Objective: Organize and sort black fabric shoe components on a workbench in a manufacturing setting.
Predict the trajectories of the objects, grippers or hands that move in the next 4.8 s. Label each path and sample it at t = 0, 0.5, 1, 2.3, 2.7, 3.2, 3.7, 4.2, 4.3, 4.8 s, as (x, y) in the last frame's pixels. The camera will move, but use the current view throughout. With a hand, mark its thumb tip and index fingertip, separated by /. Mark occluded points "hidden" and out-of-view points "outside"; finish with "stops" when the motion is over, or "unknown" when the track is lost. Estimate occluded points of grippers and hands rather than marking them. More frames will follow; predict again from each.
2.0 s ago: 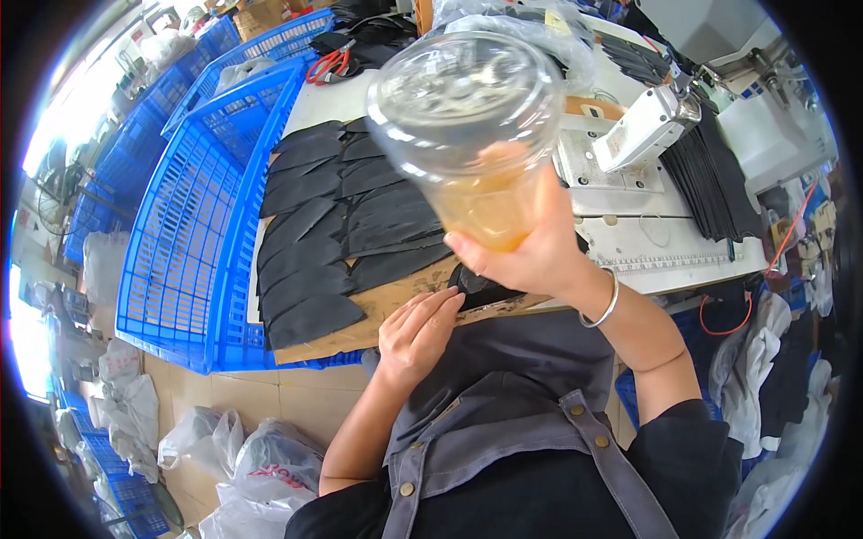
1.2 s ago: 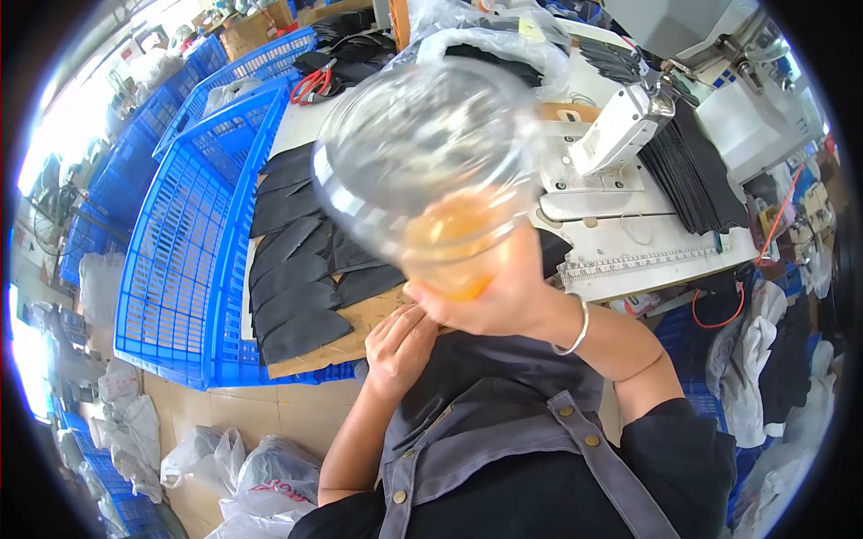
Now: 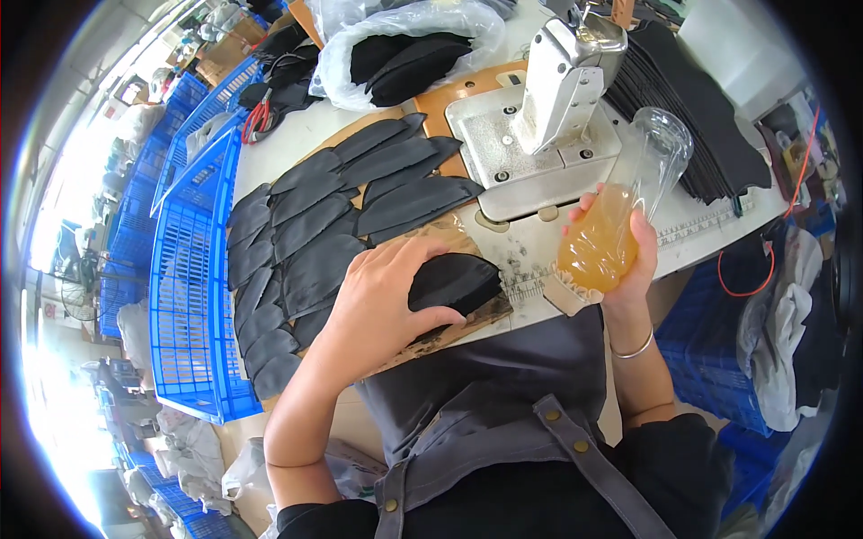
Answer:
clear plastic bottle of amber glue: (622, 212) (564, 247) (563, 241) (482, 195) (288, 277) (402, 196) (390, 267) (539, 182) (617, 162) (618, 205)
black leaf-shaped fabric piece: (448, 279) (429, 274) (242, 187) (402, 153) stops
black leaf-shaped fabric piece: hidden (444, 294) (444, 294) (444, 294) (444, 294) (444, 294) (444, 294) (444, 294) (444, 294) (457, 275)
left hand: (458, 313)/(442, 249) (440, 289)/(424, 254) (232, 175)/(231, 186) (380, 357)/(373, 340) (380, 355)/(374, 353) (382, 351)/(377, 347) (379, 352)/(375, 347) (379, 352)/(371, 351) (381, 356)/(365, 352) (453, 310)/(432, 262)
right hand: (641, 211)/(596, 187) (597, 296)/(513, 231) (598, 290)/(519, 231) (437, 293)/(455, 165) (313, 365)/(291, 274) (379, 289)/(389, 199) (352, 363)/(340, 272) (486, 266)/(498, 192) (556, 209)/(593, 151) (637, 200)/(598, 185)

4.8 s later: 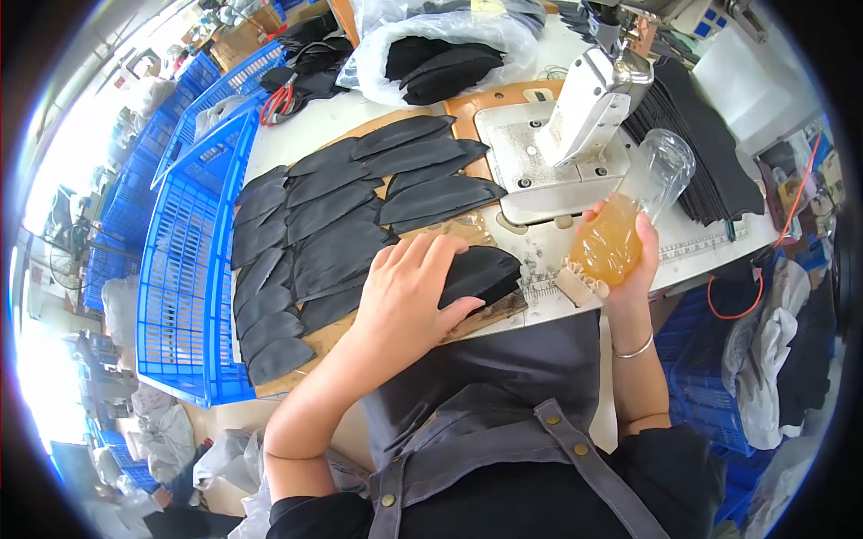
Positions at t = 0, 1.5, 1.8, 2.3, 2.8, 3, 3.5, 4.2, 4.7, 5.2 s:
clear plastic bottle of amber glue: (628, 218) (620, 243) (618, 250) (558, 205) (347, 249) (380, 210) (577, 187) (650, 178) (626, 214) (592, 235)
black leaf-shaped fabric piece: (469, 274) (445, 170) (425, 182) stops
black leaf-shaped fabric piece: hidden (445, 293) (445, 293) (445, 293) (445, 293) (445, 293) (445, 293) (445, 293) (468, 277) (435, 261)
left hand: (474, 301)/(460, 252) (439, 190)/(427, 183) (441, 191)/(415, 172) (398, 343)/(386, 322) (390, 344)/(385, 335) (393, 343)/(390, 334) (387, 344)/(387, 333) (389, 345)/(373, 341) (478, 305)/(463, 249) (438, 274)/(421, 262)
right hand: (646, 214)/(611, 199) (661, 269)/(590, 224) (655, 276)/(589, 227) (504, 292)/(528, 180) (345, 344)/(337, 245) (370, 308)/(366, 216) (492, 252)/(546, 160) (589, 209)/(627, 163) (642, 215)/(606, 196) (637, 257)/(559, 209)

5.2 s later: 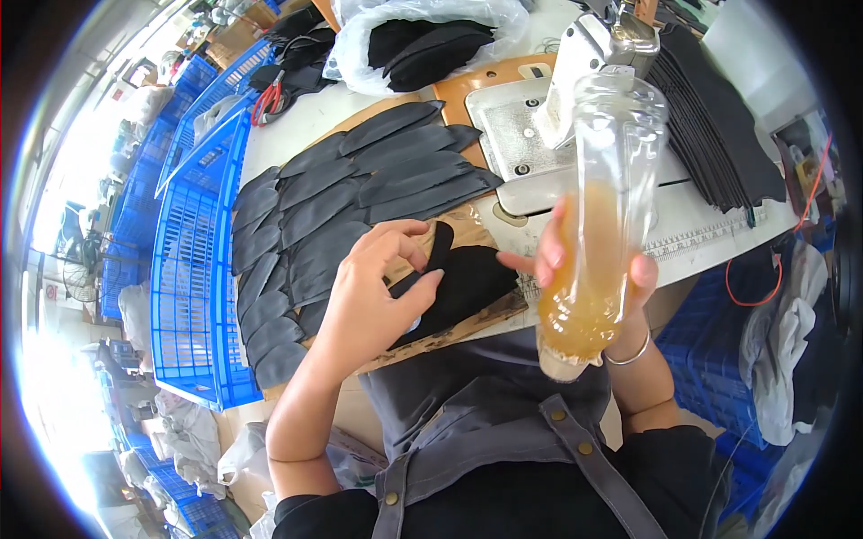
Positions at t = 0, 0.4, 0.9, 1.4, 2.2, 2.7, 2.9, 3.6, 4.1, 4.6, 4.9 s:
clear plastic bottle of amber glue: (596, 232) (577, 230) (635, 239) (622, 215) (324, 248) (543, 134) (564, 207) (678, 166) (645, 201) (627, 216) (573, 229)
black leaf-shaped fabric piece: (431, 259) (249, 229) (454, 200) (426, 209) stops
black leaf-shaped fabric piece: (469, 283) (469, 283) (469, 283) (469, 283) (469, 283) (469, 283) (469, 283) (469, 283) (470, 272) (443, 261) (355, 240)
left hand: (430, 277)/(411, 266) (256, 235)/(254, 224) (446, 216)/(431, 195) (381, 331)/(367, 317) (389, 343)/(381, 335) (388, 346)/(387, 334) (386, 347)/(384, 335) (391, 342)/(365, 335) (467, 307)/(453, 240) (448, 278)/(433, 259) (337, 243)/(329, 239)
right hand: (647, 258)/(559, 202) (621, 266)/(532, 211) (674, 281)/(594, 217) (585, 300)/(585, 183) (330, 345)/(321, 246) (491, 219)/(547, 143) (469, 267)/(543, 155) (643, 178)/(659, 151) (651, 208)/(627, 178) (663, 238)/(595, 181) (607, 270)/(533, 204)

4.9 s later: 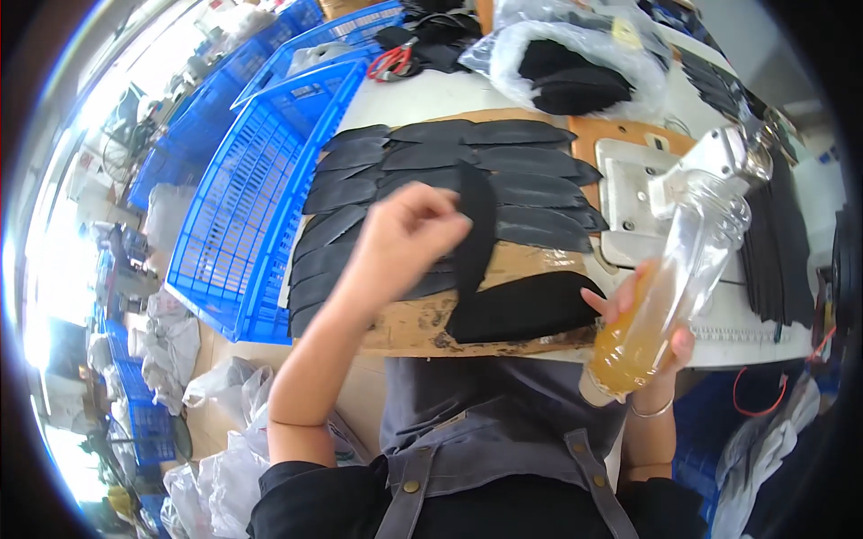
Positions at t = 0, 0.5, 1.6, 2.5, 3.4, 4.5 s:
clear plastic bottle of amber glue: (665, 292) (668, 296) (611, 227) (653, 208) (745, 263) (691, 299)
black leaf-shaped fabric piece: (473, 229) (343, 115) (351, 138) stops
black leaf-shaped fabric piece: (529, 306) (529, 306) (529, 306) (529, 306) (529, 306) (532, 282)
left hand: (456, 224)/(446, 217) (342, 120)/(337, 116) (459, 345)/(462, 332) (457, 345)/(462, 333) (450, 338)/(448, 329) (533, 305)/(531, 294)
right hand: (683, 334)/(637, 259) (698, 343)/(651, 266) (520, 311)/(586, 198) (573, 272)/(639, 206) (678, 268)/(730, 248) (713, 331)/(670, 264)

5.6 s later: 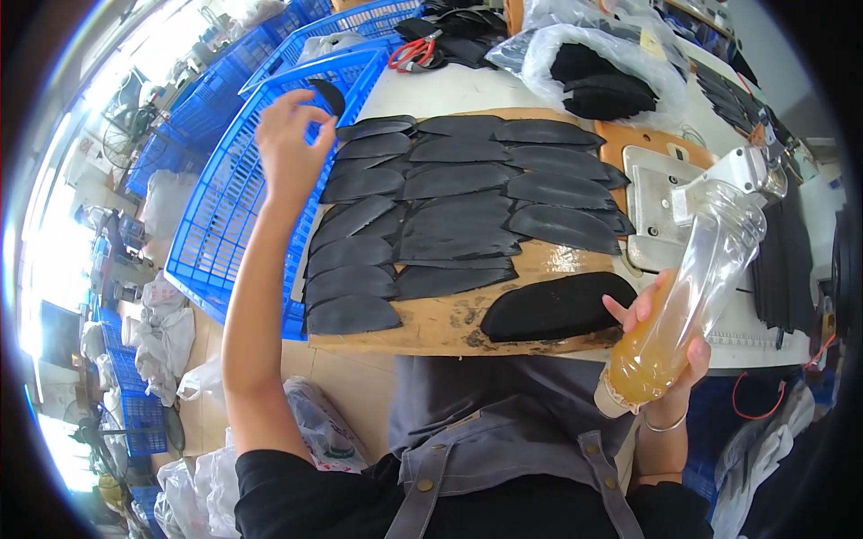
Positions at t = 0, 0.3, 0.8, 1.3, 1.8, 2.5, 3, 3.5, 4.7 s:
clear plastic bottle of amber glue: (681, 303) (679, 301) (679, 305) (693, 264) (572, 221) (663, 207) (631, 259) (747, 251) (696, 306)
black leaf-shaped fabric piece: (325, 98) (377, 151) stops
black leaf-shaped fabric piece: (557, 307) (557, 307) (557, 307) (557, 307) (557, 307) (557, 307) (557, 307) (557, 307) (567, 279)
left hand: (335, 129)/(327, 127) (366, 173)/(360, 168) (368, 169)/(352, 160) (452, 319)/(443, 320) (491, 344)/(495, 328) (494, 332)/(499, 327) (487, 336)/(489, 327) (488, 331)/(489, 323) (579, 294)/(572, 281)
right hand: (702, 343)/(659, 273) (701, 341)/(658, 272) (703, 345)/(657, 275) (648, 324)/(672, 225) (487, 320)/(541, 221) (581, 269)/(646, 204) (520, 323)/(589, 236) (680, 274)/(728, 242) (722, 336)/(679, 274)

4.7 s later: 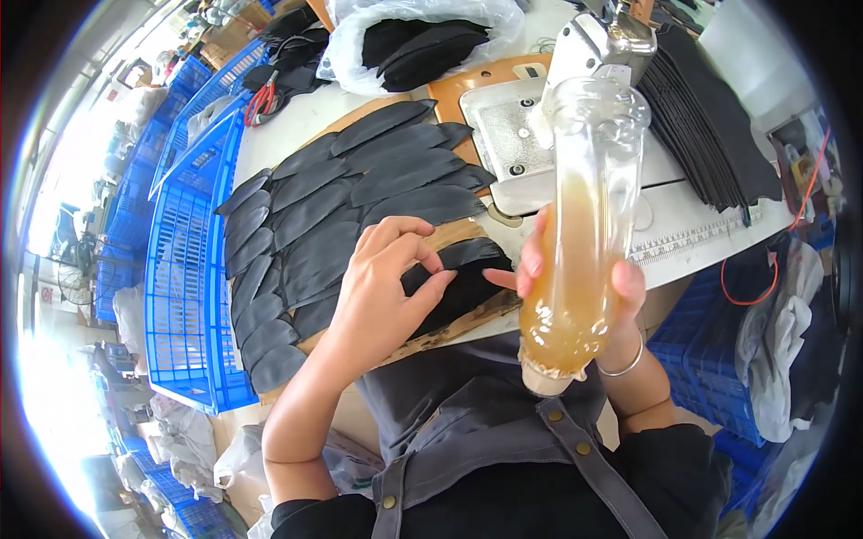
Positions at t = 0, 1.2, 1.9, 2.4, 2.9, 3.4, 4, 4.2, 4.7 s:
clear plastic bottle of amber glue: (580, 240) (589, 245) (390, 218) (344, 249) (644, 162) (385, 267) (640, 203) (634, 208) (630, 216)
black leaf-shaped fabric piece: (456, 256) (260, 242) (249, 252) stops
black leaf-shaped fabric piece: (469, 290) (469, 290) (469, 290) (469, 290) (469, 290) (469, 290) (469, 290) (469, 290) (464, 271)
left hand: (441, 278)/(426, 269) (257, 255)/(238, 255) (381, 350)/(370, 338) (385, 350)/(380, 336) (385, 347)/(380, 333) (382, 345)/(378, 337) (442, 320)/(418, 289) (491, 302)/(484, 239) (491, 279)/(472, 240)
right hand: (632, 263)/(545, 210) (651, 274)/(564, 208) (364, 318)/(373, 197) (345, 337)/(323, 250) (550, 204)/(620, 132) (380, 349)/(379, 250) (663, 201)/(623, 176) (653, 205)/(612, 185) (660, 237)/(598, 182)

